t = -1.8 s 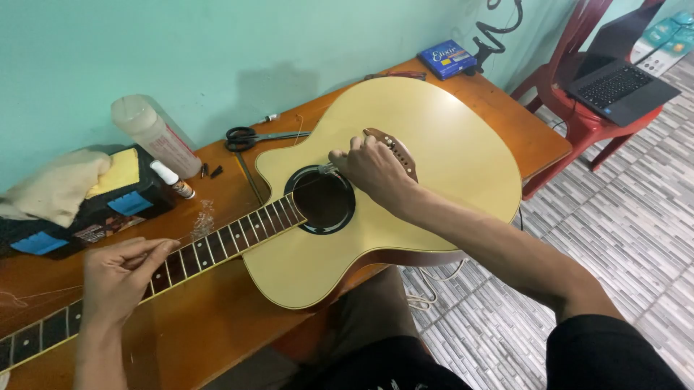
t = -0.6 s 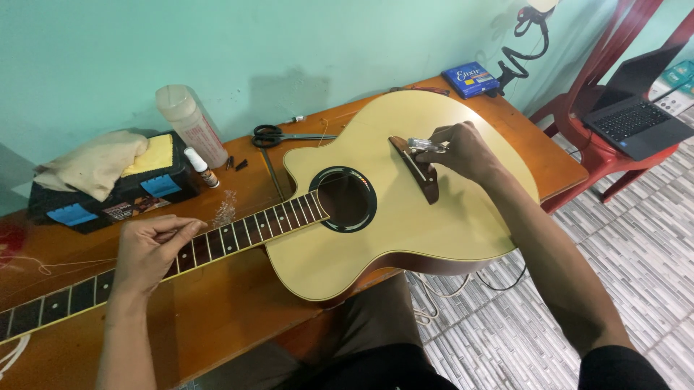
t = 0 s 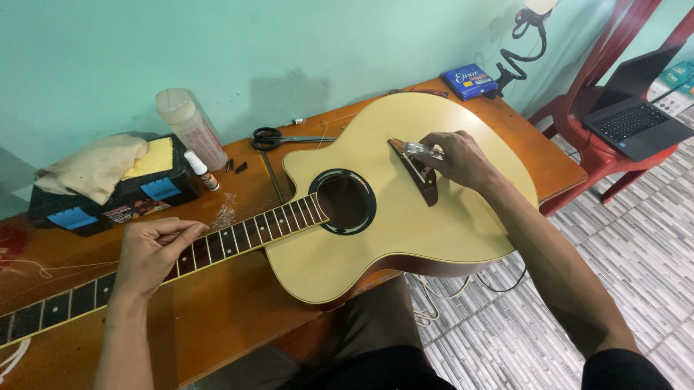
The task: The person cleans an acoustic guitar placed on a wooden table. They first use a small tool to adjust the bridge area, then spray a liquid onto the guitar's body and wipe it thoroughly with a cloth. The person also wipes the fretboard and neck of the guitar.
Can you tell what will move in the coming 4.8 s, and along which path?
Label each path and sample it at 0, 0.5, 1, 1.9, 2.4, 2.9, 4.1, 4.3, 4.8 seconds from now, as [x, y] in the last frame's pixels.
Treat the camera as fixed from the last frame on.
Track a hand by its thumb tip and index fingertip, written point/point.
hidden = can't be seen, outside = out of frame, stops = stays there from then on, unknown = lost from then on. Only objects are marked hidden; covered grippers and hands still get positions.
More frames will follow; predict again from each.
clear-handled screwdriver: [421, 151] [423, 137] [409, 141] [430, 111] [420, 124] [357, 63] [307, 121] [303, 117] [251, 125]
black bridge pin: hidden [412, 154] [409, 159] [407, 141] [400, 151] [344, 94] [316, 134] [309, 132] [271, 147]
thin guitar string: [220, 223] [219, 223] [222, 220] [210, 213] [177, 239] [140, 257] [182, 239] stops
left hand: [202, 230]/[205, 224] [202, 230]/[207, 224] [204, 227]/[210, 224] [193, 222]/[196, 216] outside outside [29, 281]/[28, 286] [34, 275]/[36, 281] [35, 284]/[33, 299]
right hand: [417, 153]/[424, 155] [415, 148]/[412, 154] [410, 157]/[417, 162] [412, 132]/[412, 138] [406, 146]/[404, 146] [348, 83]/[351, 89] [314, 127]/[320, 132] [306, 125]/[313, 128] [250, 133]/[266, 135]

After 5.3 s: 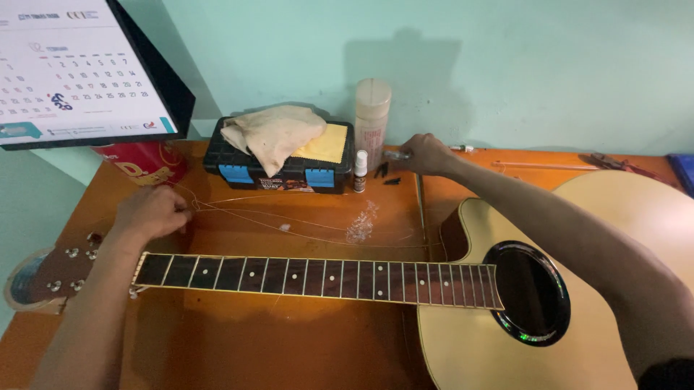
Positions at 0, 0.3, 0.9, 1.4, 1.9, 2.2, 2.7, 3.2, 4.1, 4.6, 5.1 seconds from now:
clear-handled screwdriver: [399, 156] [432, 136] outside outside outside outside [656, 231] [640, 237] [543, 254] [542, 248] [571, 256]
thin guitar string: hidden hidden hidden hidden [609, 248] [599, 253] [557, 246] [556, 249] [511, 244] [484, 257] [486, 257]
left hand: [188, 216]/[182, 226] [193, 204]/[170, 207] [179, 185]/[169, 176] [259, 138]/[267, 128] [596, 248]/[614, 240] [573, 251]/[575, 263] [544, 249]/[524, 260] [543, 248]/[525, 261] [509, 243]/[503, 251] [482, 254]/[479, 264] [482, 252]/[480, 262]
right hand: [390, 165]/[414, 166] [425, 149]/[446, 155] outside/[678, 221] outside outside outside [636, 251]/[664, 232] [626, 255]/[646, 233] [570, 266]/[570, 257] [557, 260]/[561, 262] [561, 263]/[568, 252]

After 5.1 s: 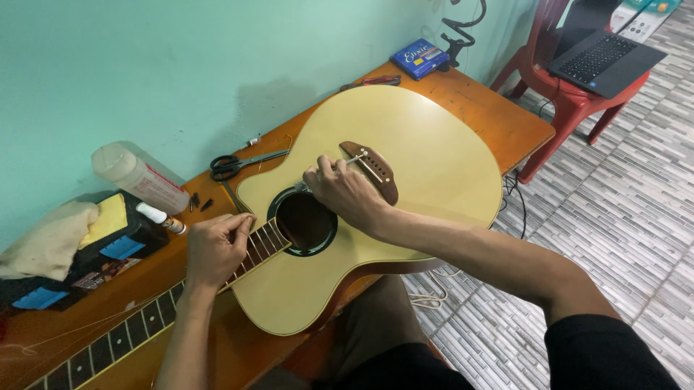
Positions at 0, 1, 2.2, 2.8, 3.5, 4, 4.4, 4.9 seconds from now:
clear-handled screwdriver: [325, 173] [327, 169] [327, 166] [329, 171] [330, 173] [349, 109] [376, 136] [370, 142]
left hand: [248, 217]/[256, 224] [248, 219]/[255, 225] [246, 219]/[253, 229] [244, 222]/[251, 227] [244, 222]/[251, 225] [243, 227]/[253, 226] [243, 227]/[251, 236] [242, 226]/[246, 241]
right hand: [325, 182]/[321, 173] [330, 181]/[324, 171] [339, 179]/[327, 169] [331, 180]/[324, 175] [327, 180]/[324, 176] [350, 128]/[353, 118] [372, 154]/[374, 145] [377, 146]/[369, 148]

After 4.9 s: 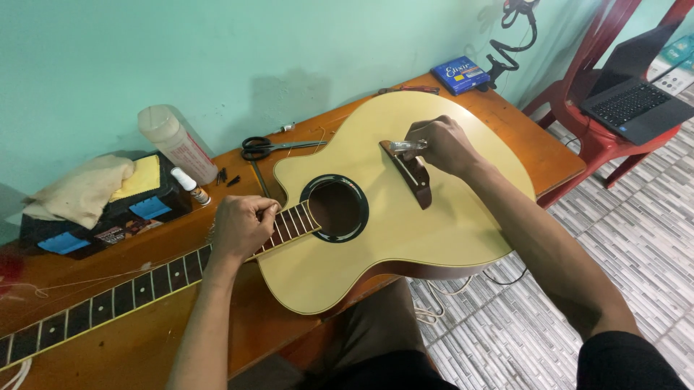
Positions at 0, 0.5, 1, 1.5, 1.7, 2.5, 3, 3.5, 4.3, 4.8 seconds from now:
clear-handled screwdriver: [408, 146] [416, 127] [396, 137] [401, 121] [389, 117] [306, 105] [301, 127] [288, 124] [217, 164] [223, 150]
white bridge pin: hidden hidden [398, 154] [397, 148] [385, 150] [320, 129] [316, 145] [307, 142] [224, 177] [224, 182]
thin guitar string: [281, 205] [282, 203] [285, 199] [282, 194] [213, 211] [168, 249] [178, 246] [179, 244] stops
left hand: [275, 206]/[276, 221] [274, 206]/[280, 215] [275, 199]/[285, 201] [271, 193]/[280, 196] [197, 213]/[207, 212] outside [24, 307]/[37, 307] [24, 303]/[36, 303] [32, 307]/[37, 309] [18, 314]/[25, 319]
right hand: [414, 152]/[407, 152] [416, 138]/[411, 136] [395, 161]/[392, 159] [393, 145]/[395, 141] [381, 143]/[385, 138] [324, 119]/[321, 123] [316, 137]/[317, 140] [306, 137]/[305, 138] [236, 175]/[231, 173] [235, 157]/[238, 154]

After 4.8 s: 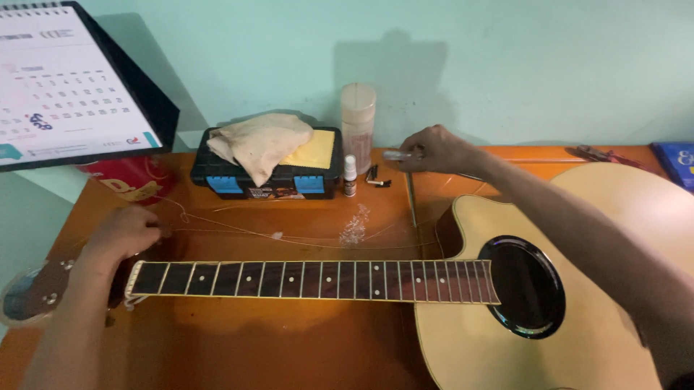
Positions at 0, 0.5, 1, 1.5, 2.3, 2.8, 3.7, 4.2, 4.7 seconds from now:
clear-handled screwdriver: [401, 156] [471, 157] [469, 161] [468, 157] [476, 159] [482, 161] stops
small spray bottle with white nozzle: [350, 177] [350, 177] [350, 177] [350, 177] [350, 177] [351, 172] outside outside outside
small clear bottle cap: [350, 161] [350, 161] [350, 161] [350, 161] [350, 161] [350, 158] outside outside [390, 343]
left hand: [161, 232]/[162, 238] [154, 217]/[147, 224] [136, 197]/[139, 188] [246, 248]/[251, 243] [253, 268]/[244, 283] [254, 267]/[241, 292] outside outside [385, 328]/[402, 317]
right hand: [403, 166]/[405, 162] [482, 162]/[476, 156] [478, 162]/[475, 159] [478, 160]/[475, 150] [424, 163]/[425, 152] [345, 181]/[355, 160] outside outside outside

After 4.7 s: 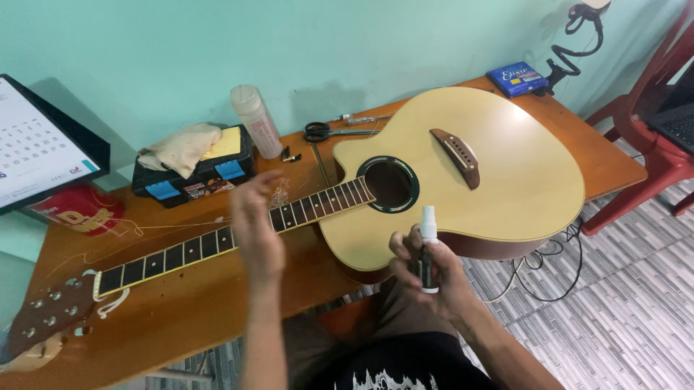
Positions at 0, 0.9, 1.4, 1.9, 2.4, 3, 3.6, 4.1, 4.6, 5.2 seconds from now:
small spray bottle with white nozzle: [429, 252] [424, 259] [410, 252] [407, 245] [478, 237] [577, 223] [567, 146] [551, 134] [536, 112] [491, 87]
small clear bottle cap: [247, 197] [193, 215] [198, 214] [198, 213] [202, 214] hidden hidden hidden [334, 164] [328, 159]
left hand: [248, 196]/[270, 198] [190, 207]/[206, 215] [198, 208]/[211, 214] [199, 207]/[212, 217] [200, 208]/[213, 215] [199, 208]/[212, 216] [197, 209]/[206, 220] [296, 179]/[301, 181] [332, 167]/[341, 178] [328, 166]/[334, 182]
right hand: [433, 240]/[415, 246] [425, 253]/[411, 209] [403, 258]/[399, 224] [406, 251]/[396, 217] [468, 248]/[467, 213] [556, 233]/[569, 200] [553, 159]/[555, 127] [536, 146]/[535, 118] [529, 126]/[518, 104] [493, 101]/[475, 79]

